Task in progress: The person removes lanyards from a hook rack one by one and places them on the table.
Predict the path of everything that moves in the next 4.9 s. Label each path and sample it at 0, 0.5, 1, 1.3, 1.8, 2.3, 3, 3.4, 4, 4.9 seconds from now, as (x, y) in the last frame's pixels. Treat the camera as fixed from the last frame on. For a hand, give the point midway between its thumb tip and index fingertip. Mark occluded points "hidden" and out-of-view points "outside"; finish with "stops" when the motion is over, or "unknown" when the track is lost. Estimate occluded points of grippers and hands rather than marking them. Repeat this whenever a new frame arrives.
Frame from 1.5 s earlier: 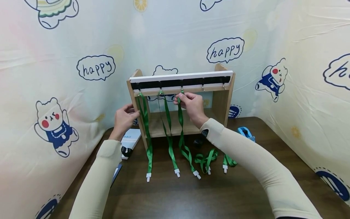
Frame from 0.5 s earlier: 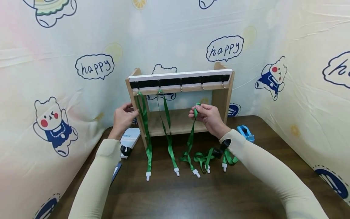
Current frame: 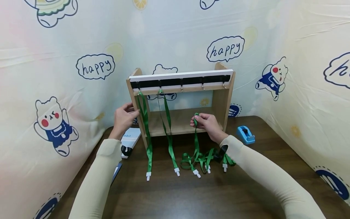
green lanyard with white clip: (195, 151) (191, 153) (189, 157) (188, 160) stops
right hand: (188, 118) (183, 126) (181, 141) (182, 147) (183, 151) (185, 149) (188, 139) (188, 124) (180, 102) (160, 98)

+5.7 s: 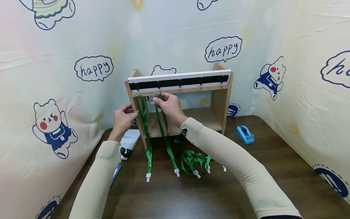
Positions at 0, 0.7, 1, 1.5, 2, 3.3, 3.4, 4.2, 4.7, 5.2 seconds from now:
green lanyard with white clip: (166, 135) (165, 135) (164, 135) (162, 135) (166, 139) (171, 154) (171, 155) (172, 163) stops
right hand: (148, 97) (148, 94) (147, 96) (145, 97) (151, 109) (158, 138) (158, 139) (157, 150) (162, 145) (163, 145)

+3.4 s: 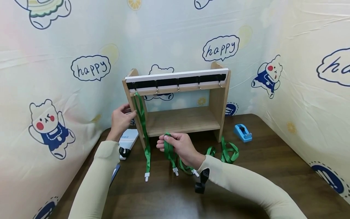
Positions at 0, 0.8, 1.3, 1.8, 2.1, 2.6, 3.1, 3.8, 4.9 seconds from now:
green lanyard with white clip: (170, 154) (170, 163) (171, 161) (169, 161) (168, 161) (165, 162) stops
right hand: (156, 138) (155, 150) (160, 144) (161, 144) (162, 144) (163, 143) (165, 133) (157, 101) (132, 98)

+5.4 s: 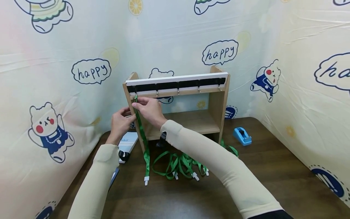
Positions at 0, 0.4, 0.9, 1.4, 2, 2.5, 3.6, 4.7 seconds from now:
green lanyard with white clip: (144, 139) (143, 139) (143, 139) (139, 141) (140, 153) (142, 162) (143, 170) (144, 170)
right hand: (128, 102) (126, 101) (127, 100) (125, 104) (128, 129) (131, 141) (136, 152) (138, 152)

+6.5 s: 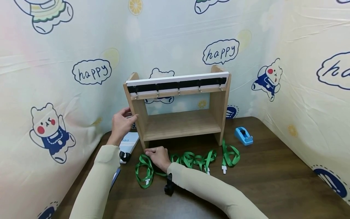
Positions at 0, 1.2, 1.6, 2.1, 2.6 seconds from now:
right hand: (139, 151) (146, 149) (155, 141) (172, 130) (185, 120)

